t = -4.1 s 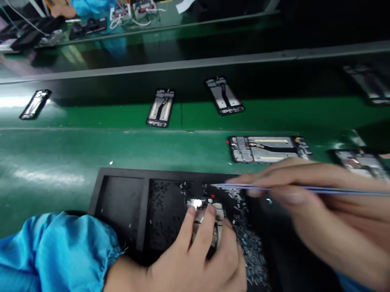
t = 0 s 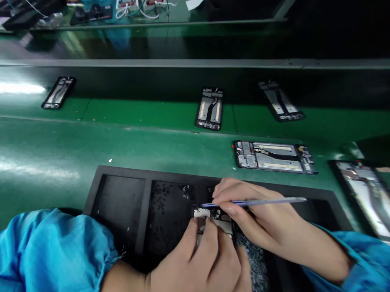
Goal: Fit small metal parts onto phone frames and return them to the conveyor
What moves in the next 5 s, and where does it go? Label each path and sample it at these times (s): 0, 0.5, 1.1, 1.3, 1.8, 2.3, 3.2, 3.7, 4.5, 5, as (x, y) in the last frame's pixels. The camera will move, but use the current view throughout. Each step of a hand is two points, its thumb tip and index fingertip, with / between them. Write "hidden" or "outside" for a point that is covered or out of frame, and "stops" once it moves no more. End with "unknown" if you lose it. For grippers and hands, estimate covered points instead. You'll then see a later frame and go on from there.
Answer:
blue tweezers: (256, 202) (254, 203) (267, 180) (275, 167) (229, 234) (224, 231) (230, 174) (241, 181) (270, 180) (279, 165)
phone frame with black ribbon cable: (213, 239) (218, 245) (219, 247) (217, 245) (214, 243) (217, 247) (217, 245) (218, 244) (218, 251) (217, 251)
left hand: (235, 269)/(239, 245) (225, 253)/(201, 215) (222, 254)/(203, 211) (224, 258)/(203, 213) (225, 256)/(200, 216) (215, 254)/(200, 216) unknown
right hand: (222, 202)/(217, 207) (226, 202)/(220, 206) (240, 179)/(231, 185) (250, 166)/(240, 175) (235, 255)/(219, 248) (229, 232)/(215, 235) (212, 178)/(214, 189) (221, 188)/(218, 197) (249, 185)/(237, 196) (268, 161)/(246, 178)

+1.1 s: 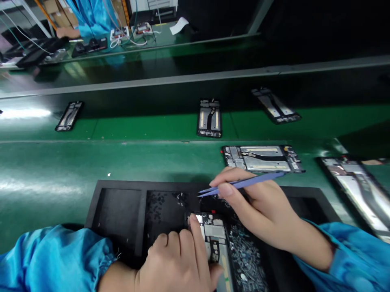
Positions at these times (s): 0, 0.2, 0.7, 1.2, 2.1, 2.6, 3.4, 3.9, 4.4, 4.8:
blue tweezers: (242, 184) (248, 172) (215, 237) (211, 234) (215, 181) (224, 186) (244, 184) (249, 169) (291, 138) (310, 129)
phone frame with black ribbon cable: (214, 253) (212, 251) (211, 250) (214, 254) (212, 251) (211, 250) (212, 257) (211, 257) (212, 259) (211, 260)
right hand: (219, 184)/(214, 191) (227, 172)/(222, 181) (220, 257)/(207, 251) (214, 235)/(204, 239) (198, 185)/(204, 196) (206, 194)/(206, 202) (225, 189)/(221, 200) (236, 168)/(227, 183) (269, 130)/(253, 134) (286, 116)/(280, 113)

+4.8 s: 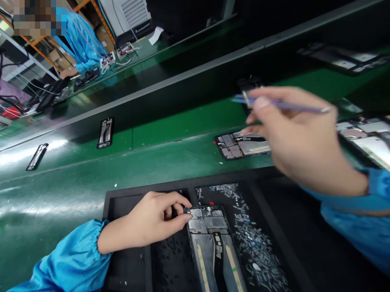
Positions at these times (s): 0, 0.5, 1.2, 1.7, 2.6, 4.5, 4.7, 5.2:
blue tweezers: (282, 105) (353, 40) (363, 187) (325, 170) (277, 149) (256, 187) (256, 216) (247, 228)
phone frame with black ribbon cable: (214, 253) (209, 237) (221, 269) (219, 266) (228, 278) (181, 114) stops
phone frame with black ribbon cable: (251, 89) (251, 89) (277, 166) (281, 184) (290, 223) hidden (210, 244) (212, 245)
left hand: (187, 216)/(190, 210) (186, 209)/(187, 211) (185, 214)/(190, 214) (186, 211)/(195, 214) outside/(197, 238) unknown
right hand: (255, 98)/(249, 96) (281, 67)/(318, 54) (270, 188)/(325, 185) unknown

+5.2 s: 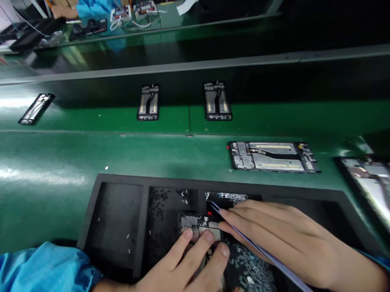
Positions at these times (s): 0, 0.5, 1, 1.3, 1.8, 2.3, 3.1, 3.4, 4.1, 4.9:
blue tweezers: (259, 247) (296, 216) (280, 241) (300, 252) (277, 247) (250, 227) (275, 213) (271, 208) (281, 205) (221, 188)
phone frame with black ribbon cable: (201, 247) (203, 250) (203, 282) (203, 282) (203, 282) (203, 261) (207, 269) (209, 269) (209, 267) (206, 248)
left hand: (215, 282)/(237, 275) (221, 288)/(229, 276) (208, 244)/(200, 243) (201, 238)/(209, 241) (171, 212)/(181, 205) (182, 217)/(192, 216) (186, 219)/(194, 221) (186, 217)/(195, 217) (188, 216)/(195, 218) outside/(222, 279)
right hand: (237, 227)/(221, 219) (244, 204)/(235, 202) (246, 241)/(252, 244) (252, 244)/(259, 253) (232, 232)/(222, 237) (219, 224)/(207, 225) (230, 209)/(233, 201) (228, 208)/(241, 214) (237, 202)/(253, 210) (197, 194)/(193, 198)

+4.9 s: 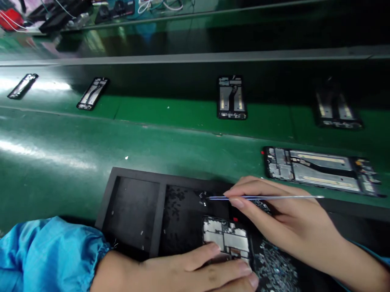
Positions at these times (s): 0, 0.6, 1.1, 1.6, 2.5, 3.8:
blue tweezers: (265, 198) (282, 187) (258, 202) (285, 207) (283, 207) (280, 208)
phone frame with black ribbon cable: (229, 255) (227, 272) (227, 272) (227, 272) (227, 272) (235, 280)
left hand: outside/(245, 291) (210, 224)/(218, 219) (217, 229)/(226, 228) (217, 227)/(216, 226) (213, 229)/(219, 221) (213, 224)/(215, 235)
right hand: (230, 199)/(226, 203) (258, 183)/(252, 196) (250, 189)/(242, 204) (259, 201)/(248, 207) (255, 201)/(246, 212) (249, 200)/(266, 204)

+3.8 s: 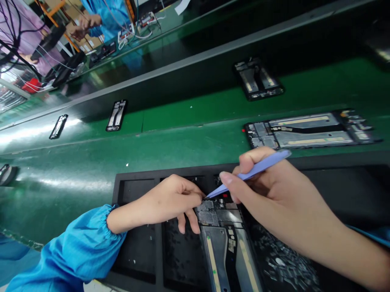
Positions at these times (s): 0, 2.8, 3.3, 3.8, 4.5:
blue tweezers: (249, 174) (302, 195) (302, 189) (301, 182) (227, 199)
phone frame with black ribbon cable: (227, 247) (204, 90) stops
phone frame with black ribbon cable: (258, 79) (218, 251) hidden hidden (232, 256)
left hand: (204, 204)/(204, 212) outside unknown
right hand: (221, 173)/(241, 174) (262, 192)/(239, 175) unknown

